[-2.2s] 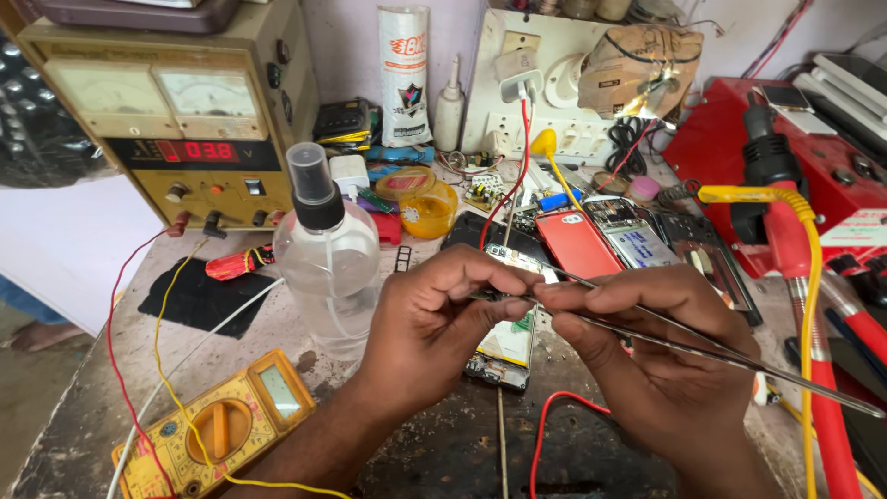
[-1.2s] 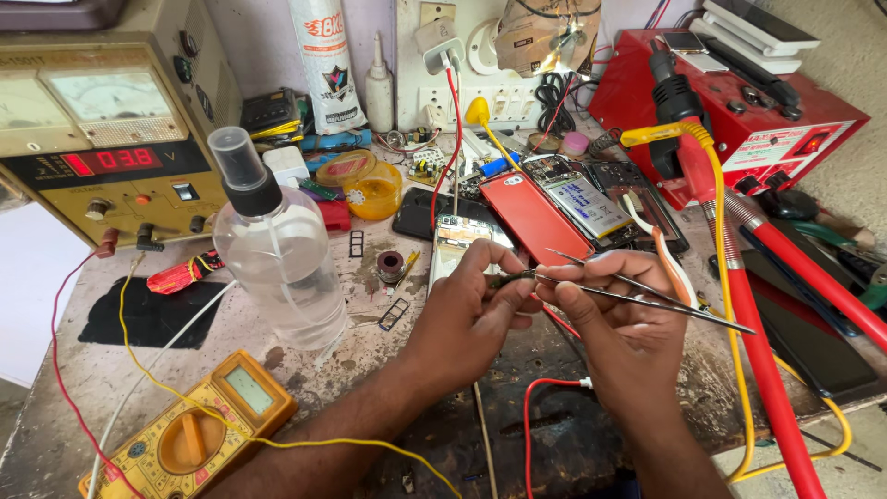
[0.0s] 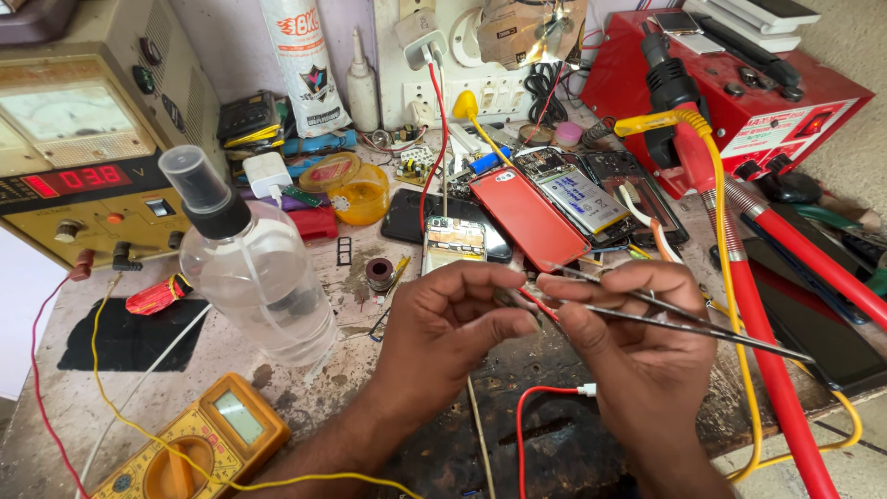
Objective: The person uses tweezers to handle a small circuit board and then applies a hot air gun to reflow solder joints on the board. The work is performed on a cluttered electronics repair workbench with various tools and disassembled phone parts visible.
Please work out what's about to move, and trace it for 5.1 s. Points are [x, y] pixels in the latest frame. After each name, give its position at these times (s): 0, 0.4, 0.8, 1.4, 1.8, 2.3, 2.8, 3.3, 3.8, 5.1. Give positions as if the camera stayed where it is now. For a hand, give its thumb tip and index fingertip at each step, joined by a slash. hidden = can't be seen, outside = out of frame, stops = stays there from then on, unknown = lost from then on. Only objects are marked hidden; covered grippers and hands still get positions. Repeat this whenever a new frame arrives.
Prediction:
long metal tweezers: [679, 322] [682, 345] [683, 350] [662, 384] [691, 354] [670, 370] [686, 357] [697, 347] [677, 366] [693, 362]
small green circuit board: [513, 299] [524, 312] [536, 322] [541, 327] [550, 335] [547, 328] [555, 333] [560, 340] [555, 332] [560, 338]
left hand: [522, 319]/[519, 285] [520, 323]/[527, 300] [525, 327]/[529, 309] [529, 326]/[533, 312] [536, 335]/[539, 319] [539, 330]/[542, 317] [540, 331]/[545, 315] [550, 345]/[551, 328] [544, 330]/[546, 318] [547, 337]/[552, 323]
right hand: [570, 313]/[611, 283] [583, 334]/[621, 306] [577, 341]/[610, 316] [567, 351]/[594, 344] [588, 349]/[613, 337] [577, 345]/[605, 342] [592, 348]/[624, 340] [597, 351]/[620, 347] [584, 347]/[616, 345] [595, 348]/[625, 347]

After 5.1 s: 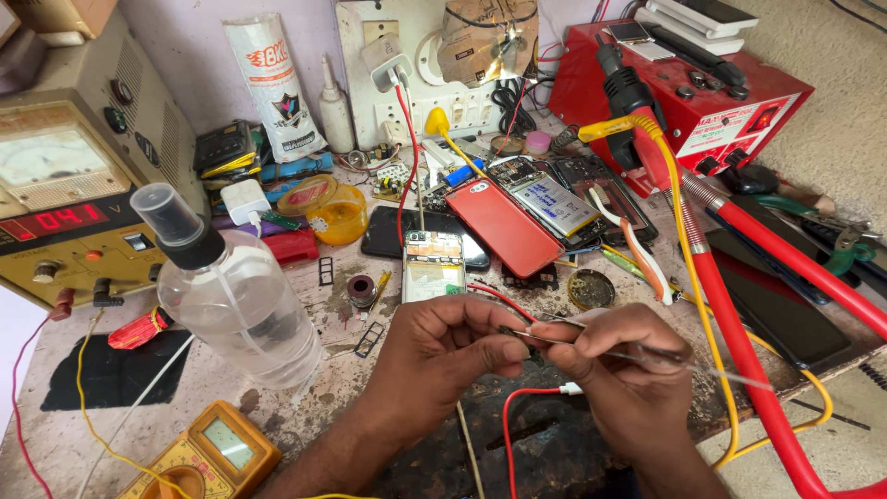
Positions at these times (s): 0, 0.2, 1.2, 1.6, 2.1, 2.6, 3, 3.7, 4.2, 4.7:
long metal tweezers: [651, 356] [660, 356] [647, 374] [659, 365] [665, 361] [650, 381] [645, 374] stops
right hand: [562, 350]/[589, 347] [570, 356]/[595, 349] [557, 359]/[580, 356] [565, 357]/[594, 349] [574, 360]/[598, 349] [551, 362]/[573, 359] [561, 359]/[586, 351] [555, 361]/[579, 355] [567, 365]/[596, 354] [556, 360]/[577, 356]

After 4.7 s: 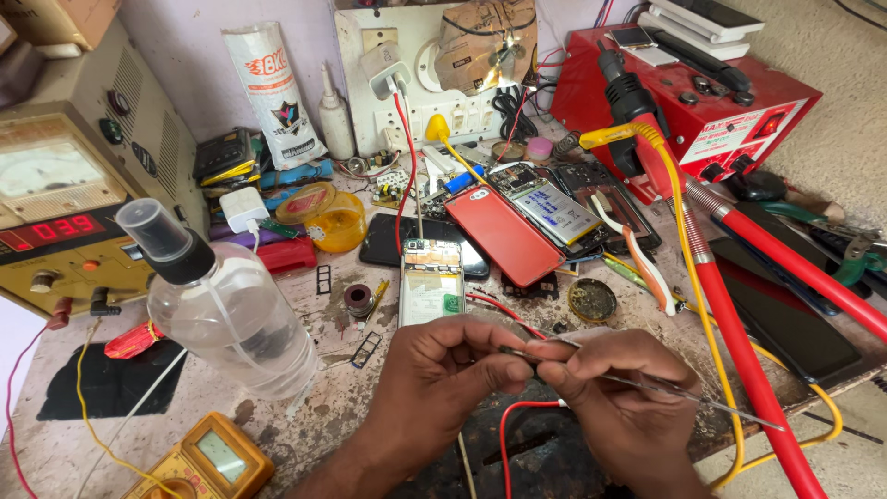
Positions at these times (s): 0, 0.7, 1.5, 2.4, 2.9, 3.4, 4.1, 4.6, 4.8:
long metal tweezers: [651, 387] [671, 395] [653, 379] [656, 391] [661, 383] [648, 376] [637, 364] stops
left hand: [516, 367]/[520, 351] [519, 375]/[524, 356] [517, 370]/[522, 351] [512, 364]/[514, 345] [517, 372]/[516, 353] [507, 356]/[508, 339] stops
right hand: [556, 373]/[577, 369] [572, 385]/[602, 372] [566, 379]/[595, 367] [556, 376]/[581, 371] [557, 380]/[577, 376] [552, 369]/[570, 366] [546, 358]/[567, 357] stops

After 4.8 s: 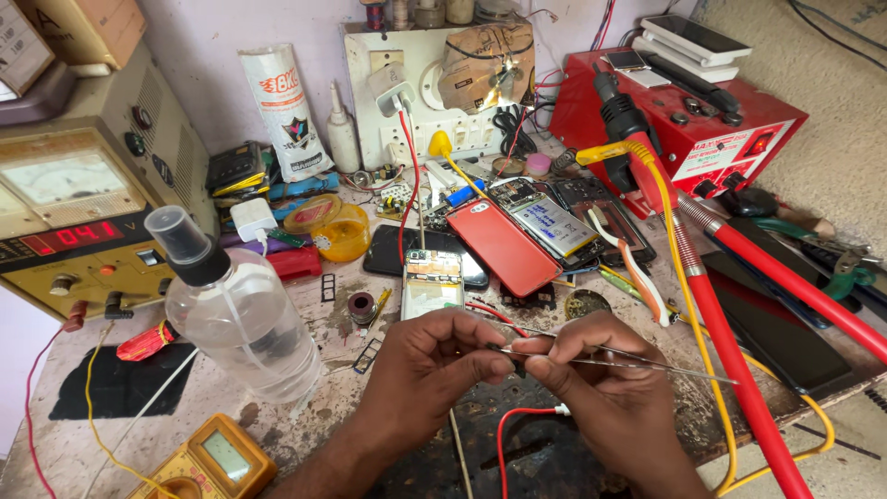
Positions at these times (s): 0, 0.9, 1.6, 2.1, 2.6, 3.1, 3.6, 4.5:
long metal tweezers: [624, 362] [642, 328] [515, 335] [507, 320] [507, 320] [507, 320] [507, 320] hidden
small green circuit board: [513, 360] [499, 346] [473, 327] [473, 349] [448, 377] [469, 370] [473, 365] [486, 363]
opened smartphone with exposed white battery: [432, 297] [432, 297] [432, 297] [432, 297] [437, 319] [443, 311] [455, 298] [468, 290]
left hand: [497, 360]/[498, 345] [496, 349]/[502, 330] [463, 332]/[461, 297] [427, 309]/[436, 286] [426, 331]/[399, 283] [446, 310]/[421, 288] [444, 298]/[426, 269] [456, 304]/[425, 250]
right hand: [540, 367]/[558, 362] [573, 335]/[595, 305] [502, 358]/[510, 301] [490, 355]/[492, 337] [463, 385]/[471, 373] [497, 381]/[501, 362] [498, 381]/[500, 363] [510, 375]/[515, 362]

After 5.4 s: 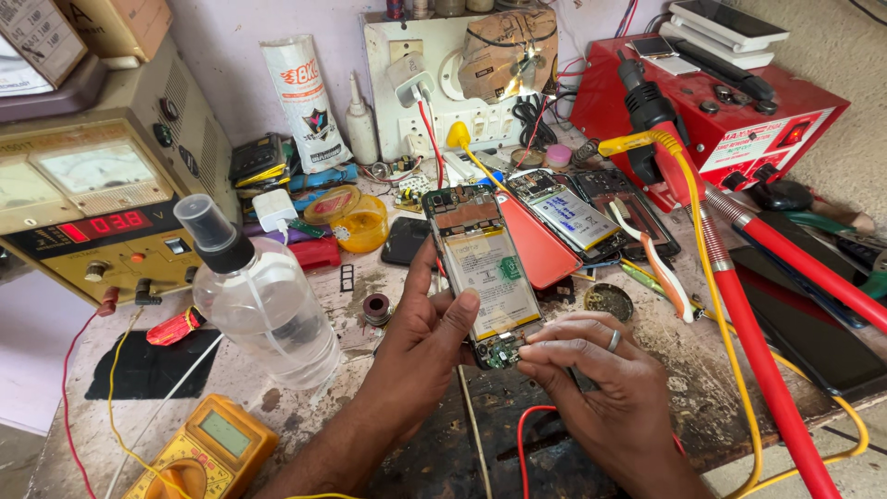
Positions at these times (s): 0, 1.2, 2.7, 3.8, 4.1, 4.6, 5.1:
small green circuit board: [499, 352] [493, 349] [517, 359] [522, 349] [523, 348] [526, 346] [513, 349]
opened smartphone with exposed white battery: [485, 276] [483, 280] [500, 275] [494, 260] stops
left hand: [472, 294]/[440, 235] [469, 294]/[443, 243] [496, 362]/[451, 240] [495, 348]/[435, 228] stops
right hand: [525, 364]/[531, 350] [509, 369]/[519, 343] [524, 372]/[532, 339] [544, 368]/[564, 311] [553, 334]/[554, 293] [553, 325]/[554, 290] [525, 337]/[550, 286]

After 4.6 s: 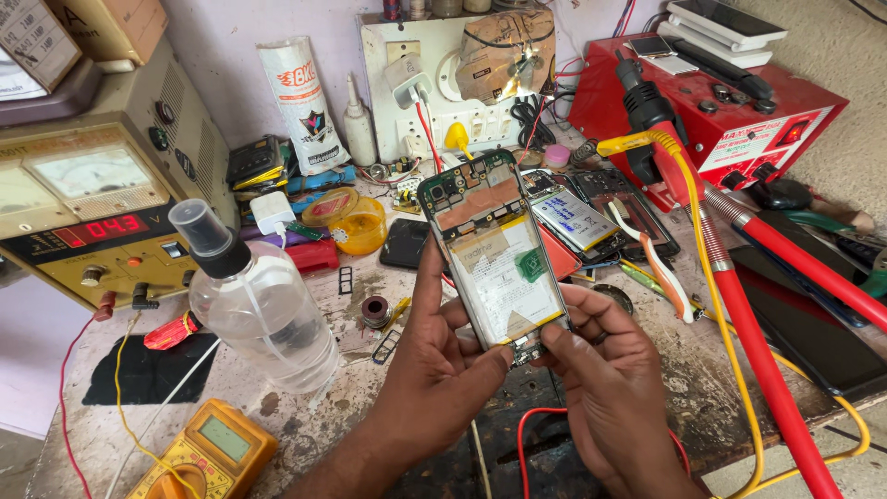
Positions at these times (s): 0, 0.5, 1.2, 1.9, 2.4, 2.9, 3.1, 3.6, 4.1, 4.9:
long metal tweezers: hidden hidden hidden hidden hidden hidden hidden [551, 359] [551, 347] [678, 343]
small green circuit board: [527, 351] [513, 354] [512, 363] [506, 360] [517, 361] [516, 363] [520, 361] [489, 320] [500, 331] [507, 359]
opened smartphone with exposed white battery: [495, 261] [491, 263] [490, 282] [487, 281] [495, 281] [496, 281] [497, 279] [455, 255] [474, 246] [504, 266]
left hand: [503, 358]/[432, 236] [499, 353]/[428, 239] [495, 355]/[434, 239] [496, 355]/[430, 242] [497, 359]/[453, 244] [496, 362]/[454, 244] [507, 364]/[446, 244] [470, 330]/[399, 228] [491, 348]/[418, 220] [507, 368]/[445, 227]
right hand: [553, 329]/[555, 294] [526, 342]/[550, 290] [513, 374]/[524, 344] [533, 382]/[517, 345] [527, 372]/[533, 339] [532, 378]/[530, 339] [534, 376]/[528, 341] [587, 299]/[588, 267] [536, 359]/[551, 327] [608, 349]/[616, 324]

